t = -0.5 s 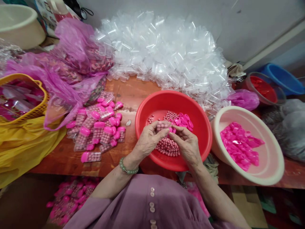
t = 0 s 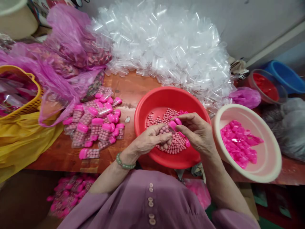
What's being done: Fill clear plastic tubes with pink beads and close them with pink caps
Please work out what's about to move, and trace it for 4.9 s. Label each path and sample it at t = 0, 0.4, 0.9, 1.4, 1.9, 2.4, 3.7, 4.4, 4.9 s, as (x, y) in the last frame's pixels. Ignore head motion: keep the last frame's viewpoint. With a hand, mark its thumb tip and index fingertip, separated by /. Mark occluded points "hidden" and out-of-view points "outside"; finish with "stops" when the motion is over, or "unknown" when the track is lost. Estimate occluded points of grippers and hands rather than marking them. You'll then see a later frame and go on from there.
clear plastic tube: (165, 130) (164, 129) (164, 128) (161, 126) (163, 128) (124, 128) hidden hidden hidden
pink plastic cap: (173, 125) (177, 118) (168, 122) (165, 120) (167, 124) (127, 124) hidden hidden hidden
left hand: (173, 134)/(172, 136) (173, 132)/(172, 135) (173, 132)/(173, 132) (169, 127)/(169, 128) (171, 129)/(170, 134) (129, 128)/(133, 127) (135, 80)/(135, 77) (153, 91)/(146, 88) (145, 80)/(140, 72)
right hand: (175, 126)/(176, 118) (179, 123)/(176, 118) (171, 122)/(170, 118) (157, 137)/(164, 113) (159, 136)/(166, 118) (156, 142)/(156, 118) (161, 134)/(156, 128) (168, 111)/(165, 105) (168, 101)/(164, 98)

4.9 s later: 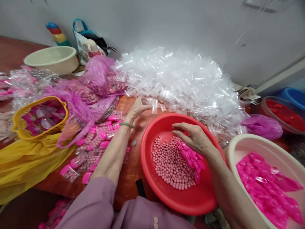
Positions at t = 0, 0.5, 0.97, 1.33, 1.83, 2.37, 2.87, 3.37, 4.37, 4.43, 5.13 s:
clear plastic tube: (145, 102) (163, 128) (164, 138) (163, 139) (164, 133) (164, 131) (165, 126) (167, 139) (165, 157) (166, 165) (182, 161)
clear plastic tube: (152, 103) (175, 136) (176, 144) (176, 142) (176, 138) (173, 132) (159, 157) (167, 169) (188, 163) (188, 163) (186, 144)
left hand: (153, 108)/(149, 100) (171, 141)/(168, 122) (175, 148)/(173, 138) (174, 144)/(171, 139) (172, 138)/(170, 133) (168, 134)/(168, 126) (167, 128)/(170, 127) (164, 141)/(168, 138) (162, 160)/(162, 166) (164, 167)/(164, 174) (184, 171)/(190, 163)
right hand: (173, 131)/(170, 127) (172, 139)/(174, 131) (173, 148)/(171, 143) (170, 149)/(170, 142) (174, 146)/(170, 136) (175, 132)/(175, 133) (162, 160)/(160, 165) (169, 175)/(164, 171) (186, 166)/(179, 158) (185, 165)/(179, 157) (181, 149)/(178, 140)

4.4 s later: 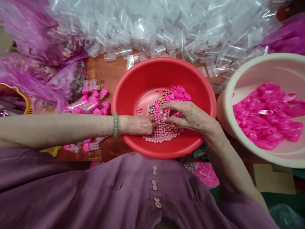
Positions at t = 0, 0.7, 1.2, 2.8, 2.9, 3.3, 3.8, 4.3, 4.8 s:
clear plastic tube: (153, 123) (158, 115) (137, 102) (127, 114) (126, 113) (127, 115) (130, 116) (122, 112) (123, 113)
clear plastic tube: (164, 115) (164, 96) (151, 87) (147, 96) stops
pink plastic cap: hidden hidden hidden hidden hidden (153, 101) (145, 117) (140, 117) (140, 116)
left hand: (151, 125)/(152, 132) (159, 124)/(169, 115) (140, 107)/(149, 94) (134, 117)/(136, 112) (132, 118)/(136, 111) (134, 120)/(140, 113) (142, 124)/(143, 112) (135, 118)/(132, 110) (135, 117)/(133, 114)
right hand: (166, 118)/(160, 112) (164, 103)/(159, 94) (149, 90)/(151, 85) (150, 116)/(150, 109) unknown

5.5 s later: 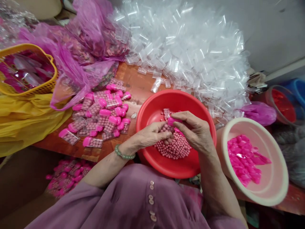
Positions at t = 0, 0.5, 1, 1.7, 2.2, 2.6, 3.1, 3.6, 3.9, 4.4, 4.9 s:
pink plastic cap: (171, 122) (182, 119) (176, 115) (176, 117) (176, 117) (170, 115) (172, 113) (170, 114) (171, 116) (169, 119) (168, 119)
left hand: (178, 134)/(174, 133) (176, 135)/(174, 129) (165, 134)/(177, 125) (171, 129)/(173, 128) (170, 137)/(176, 125) (172, 131)/(175, 129) (174, 131)/(176, 129) (173, 131)/(173, 131) (173, 127)/(171, 131) (174, 126)/(168, 131) (173, 125)/(171, 131)
right hand: (174, 123)/(170, 117) (184, 123)/(181, 116) (177, 115)/(178, 109) (177, 117)/(178, 111) (177, 118)/(178, 111) (171, 115)/(172, 110) (173, 114)/(175, 109) (171, 115)/(173, 111) (172, 118)/(173, 115) (162, 132)/(169, 115) (160, 132)/(166, 112)

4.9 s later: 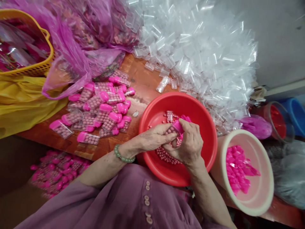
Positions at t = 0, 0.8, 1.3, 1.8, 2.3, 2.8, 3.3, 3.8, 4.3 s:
clear plastic tube: (172, 132) (171, 127) (168, 131) (166, 131) (127, 95) hidden hidden hidden hidden
clear plastic tube: (170, 116) (170, 116) (170, 116) (170, 116) (170, 116) (170, 116) (170, 116) (168, 115) (167, 126)
pink plastic cap: (178, 126) (174, 121) (173, 122) (170, 121) (131, 90) hidden hidden hidden hidden
clear plastic tube: (163, 85) (163, 85) (163, 85) (163, 85) (163, 85) (166, 79) (180, 82) (162, 122) (162, 125)
left hand: (185, 135)/(178, 139) (182, 128)/(177, 133) (172, 110)/(178, 128) (168, 112)/(171, 126) (134, 93)/(133, 87) (161, 87)/(159, 85) (173, 88)/(170, 86) (155, 122)/(155, 125) (155, 122)/(154, 124)
right hand: (165, 137)/(177, 118) (163, 134)/(176, 114) (162, 135)/(171, 116) (157, 135)/(168, 112) (170, 122)/(169, 114) (178, 121)/(177, 114) (185, 114)/(184, 111) (167, 115)/(171, 110) (168, 127)/(168, 123)

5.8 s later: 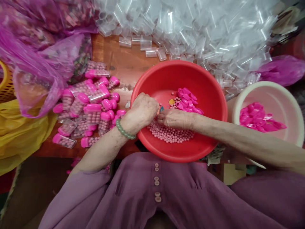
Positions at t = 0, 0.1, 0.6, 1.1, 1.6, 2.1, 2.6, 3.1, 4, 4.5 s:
clear plastic tube: (159, 120) (153, 129) (158, 126) (162, 119) (165, 114) (167, 109) (167, 104) (153, 128) (173, 113) (179, 114)
clear plastic tube: hidden hidden hidden hidden hidden hidden hidden hidden (161, 115) (170, 118)
left hand: (152, 107)/(152, 108) (151, 106)/(151, 109) (152, 105)/(152, 107) (155, 104)/(153, 106) (156, 104)/(155, 106) (156, 104)/(156, 106) (155, 103)/(157, 105) (157, 103)/(156, 105) (174, 117)/(173, 114) (178, 127)/(177, 119)
right hand: (162, 120)/(160, 125) (162, 127)/(160, 132) (163, 130)/(156, 132) (163, 127)/(160, 122) (163, 125)/(158, 123) (166, 114)/(161, 109) (162, 106)/(159, 104) (156, 130)/(155, 129) (181, 106)/(169, 111) (186, 114)/(173, 111)

